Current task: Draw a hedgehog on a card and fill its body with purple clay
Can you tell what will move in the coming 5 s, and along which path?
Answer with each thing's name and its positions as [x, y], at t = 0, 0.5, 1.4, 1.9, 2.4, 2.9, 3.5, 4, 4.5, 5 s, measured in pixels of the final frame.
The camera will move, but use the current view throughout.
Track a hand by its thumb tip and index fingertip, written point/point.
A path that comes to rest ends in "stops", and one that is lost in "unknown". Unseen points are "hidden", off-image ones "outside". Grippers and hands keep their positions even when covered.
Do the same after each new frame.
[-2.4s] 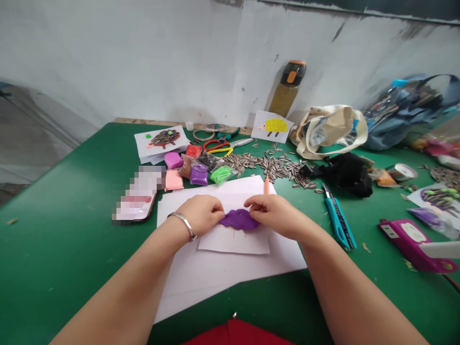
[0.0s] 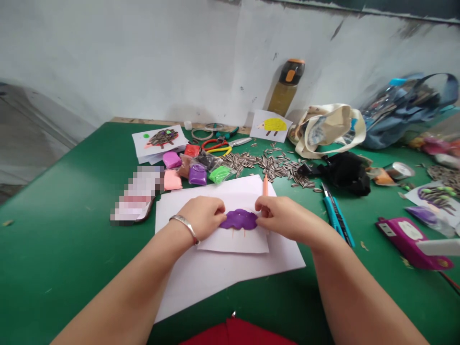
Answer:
flattened purple clay piece: [239, 219] [239, 219] [244, 220] [244, 219] [251, 219] [252, 216] stops
single sunflower seed: hidden hidden hidden hidden [264, 198] [261, 220] [259, 216] [263, 217] [262, 214] [263, 212]
left hand: [224, 215]/[222, 219] [231, 219]/[225, 218] [238, 211]/[238, 217] [237, 215]/[239, 218] [251, 234]/[255, 222] [253, 239]/[255, 216] [258, 244]/[256, 215] [258, 245]/[258, 216] [257, 244]/[258, 216] [254, 243]/[258, 216]
right hand: [261, 219]/[257, 216] [258, 222]/[255, 219] [277, 183]/[271, 184] [274, 175]/[269, 177] [270, 201]/[264, 200] [266, 217]/[262, 222] [264, 213]/[263, 219] [268, 214]/[265, 221] [267, 210]/[263, 215] [269, 210]/[266, 216]

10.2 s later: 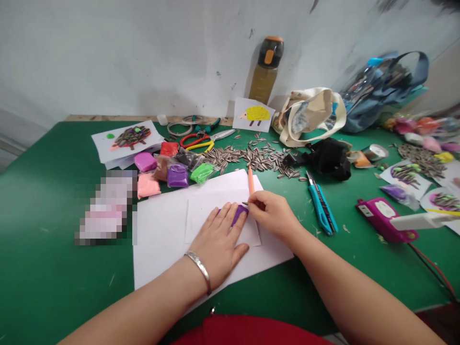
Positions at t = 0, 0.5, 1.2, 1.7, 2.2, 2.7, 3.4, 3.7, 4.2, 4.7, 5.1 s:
left hand: [244, 243]/[246, 213] [245, 242]/[245, 213] [245, 242]/[244, 213] [245, 242]/[245, 213] [244, 243]/[244, 210] [239, 233]/[241, 211] [236, 229]/[242, 216] [241, 237]/[243, 217] stops

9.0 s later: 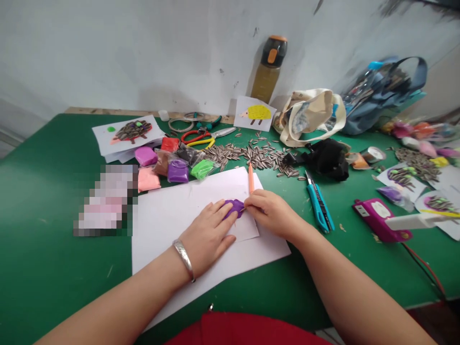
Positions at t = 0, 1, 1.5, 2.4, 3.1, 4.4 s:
single sunflower seed: [244, 207] [244, 208] [244, 210] [240, 216] [236, 221] [243, 210]
right hand: [248, 206]/[243, 211] [250, 208]/[245, 214] [249, 208]/[245, 215] [245, 214]/[243, 220] [242, 218]/[241, 226] [249, 208]/[247, 215]

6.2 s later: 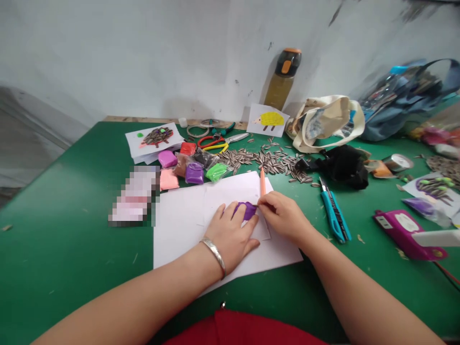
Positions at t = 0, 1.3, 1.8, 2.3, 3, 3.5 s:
flattened purple clay piece: [245, 211] [237, 212] stops
single sunflower seed: [257, 205] [245, 204] stops
left hand: [258, 241]/[257, 215] [246, 245]/[248, 224] stops
right hand: [263, 206]/[259, 209] [250, 204]/[248, 209] [249, 204]/[247, 211] [248, 205]/[246, 213] [251, 203]/[247, 208] [249, 202]/[247, 209]

